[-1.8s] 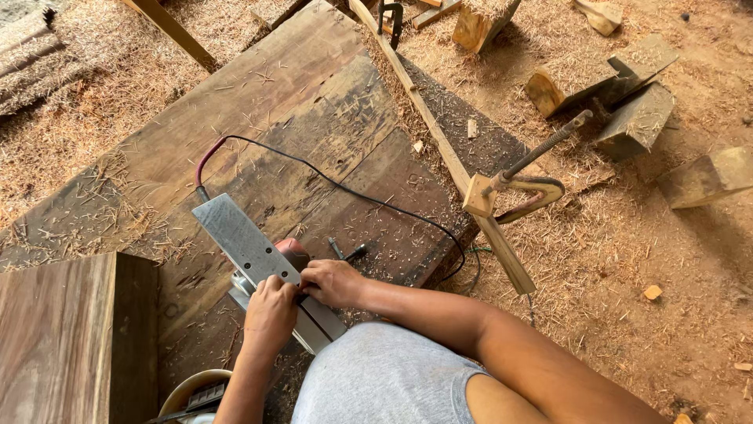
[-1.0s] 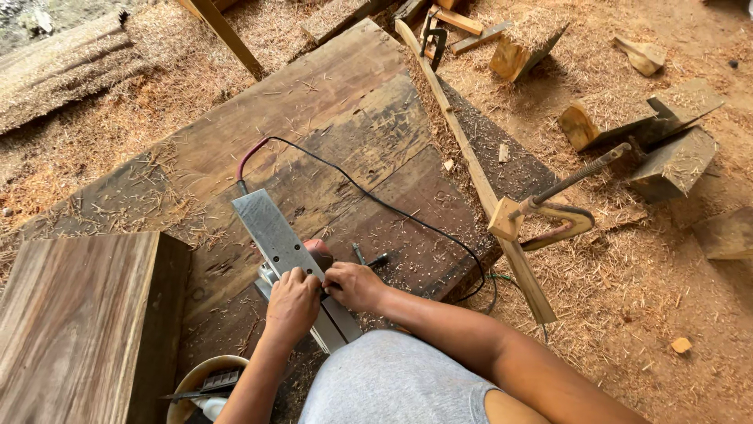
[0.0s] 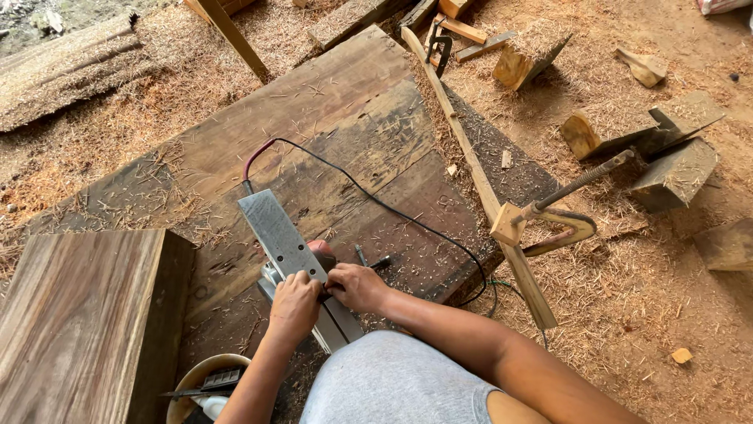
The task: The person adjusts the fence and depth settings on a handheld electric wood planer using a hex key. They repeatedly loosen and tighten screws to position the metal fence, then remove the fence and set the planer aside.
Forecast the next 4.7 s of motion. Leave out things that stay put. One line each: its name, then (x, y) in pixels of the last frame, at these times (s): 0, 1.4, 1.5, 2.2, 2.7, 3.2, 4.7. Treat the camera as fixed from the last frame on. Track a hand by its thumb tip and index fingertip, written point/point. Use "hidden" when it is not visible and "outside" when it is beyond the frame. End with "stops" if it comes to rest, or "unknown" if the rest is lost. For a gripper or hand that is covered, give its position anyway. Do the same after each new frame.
electric wood planer: (294, 259) (292, 265) (292, 264) (306, 263) (307, 265) (306, 268) (284, 281)
left hand: (317, 298)/(317, 292) (314, 305)/(316, 297) (314, 303)/(317, 295) (325, 295)/(325, 291) (327, 300)/(327, 294) (324, 302)/(324, 299) (285, 328)/(270, 302)
right hand: (330, 291)/(332, 285) (330, 297)/(331, 293) (330, 296)/(331, 291) (342, 289)/(342, 285) (342, 293)/(338, 286) (340, 295)/(338, 290) (298, 317)/(296, 313)

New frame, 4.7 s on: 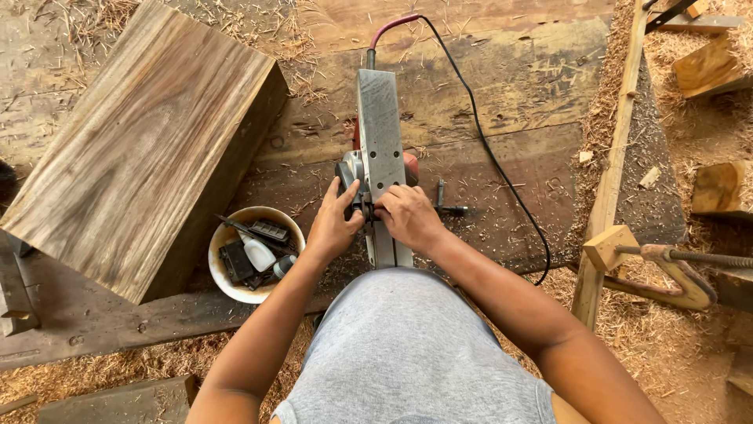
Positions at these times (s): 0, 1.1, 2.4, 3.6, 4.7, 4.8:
T-handle socket wrench (hex key): (445, 205) (436, 206) (430, 222) (440, 204) (433, 236) (433, 236)
left hand: (359, 214)/(355, 180) (369, 219)/(357, 185) (362, 227)/(352, 196) (362, 221)/(351, 191) (348, 222)/(339, 192) (349, 226)/(342, 192)
right hand: (378, 212)/(378, 207) (445, 218)/(433, 204) (428, 225)/(422, 213) (432, 202)/(428, 193) (423, 238)/(419, 232) (424, 238)/(420, 232)

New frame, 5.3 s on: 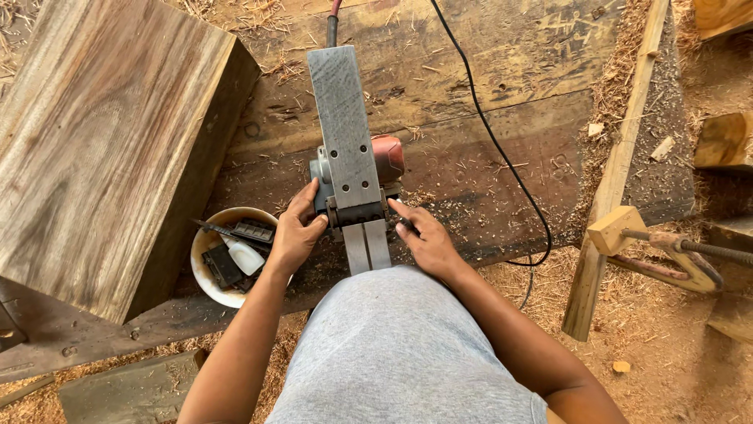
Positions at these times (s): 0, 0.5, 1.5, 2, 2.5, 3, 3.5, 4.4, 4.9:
T-handle socket wrench (hex key): (407, 221) (409, 219) (391, 219) (401, 220) (403, 214) (396, 203) (392, 215) (374, 211) (381, 222)
left hand: (326, 217)/(316, 178) (325, 210)/(315, 175) (344, 215)/(337, 183) (348, 213)/(342, 180) (346, 210)/(344, 187) (350, 210)/(344, 186) (352, 208)/(347, 185) stops
right hand: (396, 226)/(390, 198) (399, 226)/(390, 199) (385, 212)/(383, 209) (393, 202)/(388, 212) (402, 207)/(395, 197) (394, 203)/(387, 192) (385, 202)/(381, 208) (369, 210)/(366, 203) (368, 207)/(366, 212)

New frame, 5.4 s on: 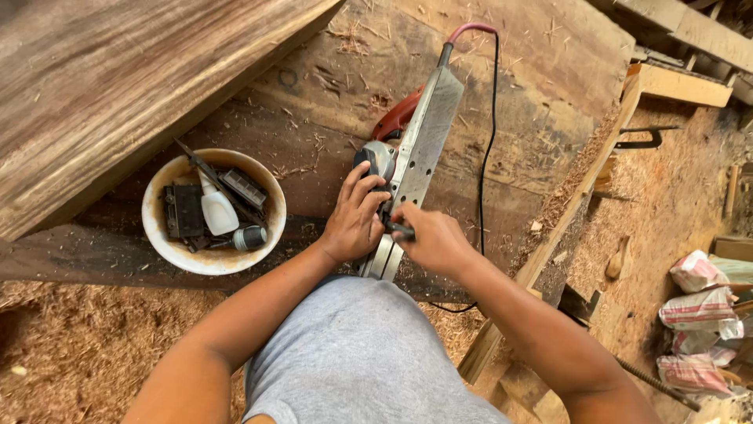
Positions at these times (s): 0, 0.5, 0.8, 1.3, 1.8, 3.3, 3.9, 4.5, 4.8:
T-handle socket wrench (hex key): (400, 228) (407, 246) (410, 251) (401, 242) (397, 233) (406, 246) (424, 243) (422, 257) (416, 257)
right hand: (395, 236)/(399, 222) (398, 234)/(403, 231) (402, 226)/(404, 234) (400, 230)/(405, 226) (395, 229)/(398, 220) (403, 232)/(410, 230) (416, 235)/(424, 235) (415, 235)/(417, 242) (413, 240)/(416, 239)

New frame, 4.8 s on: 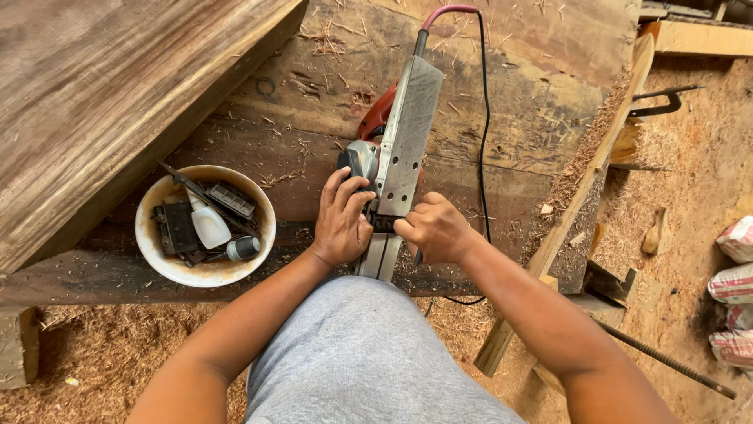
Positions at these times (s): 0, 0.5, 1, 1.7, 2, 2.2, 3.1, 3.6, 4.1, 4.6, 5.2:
T-handle socket wrench (hex key): (418, 252) (412, 247) (460, 220) (423, 253) (418, 253) (413, 250) (409, 245) (429, 256) (402, 247) (415, 253) (408, 258)
left hand: (363, 218)/(370, 194) (359, 216)/(368, 193) (356, 211)/(372, 188) (360, 219)/(375, 194) (361, 219)/(375, 195) (360, 219)/(372, 195) (346, 224)/(359, 200) (368, 233)/(362, 196) (367, 229)/(362, 194) (359, 241)/(367, 197) (364, 233)/(365, 198)
right hand: (413, 235)/(415, 234) (407, 229)/(412, 230) (448, 211)/(453, 205) (415, 248)/(409, 238) (412, 249)/(404, 237) (410, 252)/(407, 234) (409, 246)/(399, 228) (421, 253)/(429, 238) (400, 244)/(402, 232) (408, 250)/(412, 235) (404, 244)/(406, 233)

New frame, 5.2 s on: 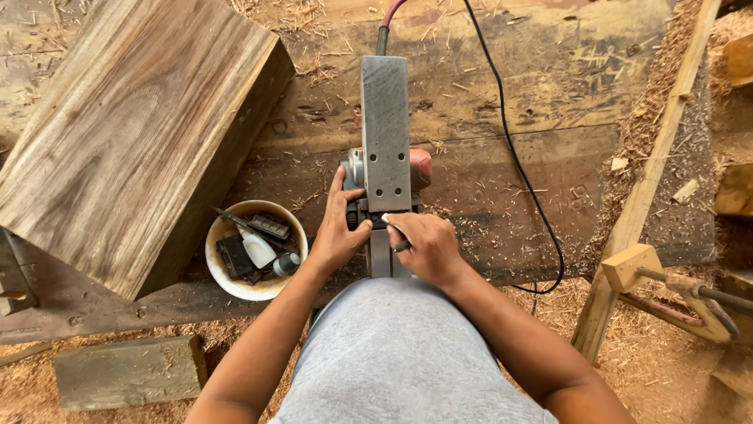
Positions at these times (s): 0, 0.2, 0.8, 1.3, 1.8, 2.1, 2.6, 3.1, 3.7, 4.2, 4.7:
electric wood planer: (386, 168) (384, 167) (383, 164) (386, 162) (389, 163) (389, 163) (392, 163) (388, 158) (400, 159) (407, 156) (407, 155)
T-handle socket wrench (hex key): (398, 237) (412, 221) (413, 226) (425, 219) (425, 227) (429, 225) (425, 227) (408, 197) (453, 221) (447, 230) (455, 215)
left hand: (368, 223)/(360, 190) (370, 222)/(360, 189) (382, 215)/(358, 188) (387, 217)/(363, 187) (391, 217)/(366, 186) (392, 218)/(367, 187) (394, 218)/(369, 187) (390, 214)/(366, 185) (368, 211)/(360, 167) (374, 202)/(368, 162) (375, 205)/(369, 161)
right hand: (390, 224)/(387, 213) (403, 218)/(402, 208) (403, 217)/(402, 206) (418, 215)/(418, 209) (417, 208)/(416, 217) (419, 203)/(417, 215) (416, 210)/(415, 215) (405, 211)/(408, 194) (438, 221)/(433, 203) (434, 231)/(430, 200) (450, 219)/(451, 197)

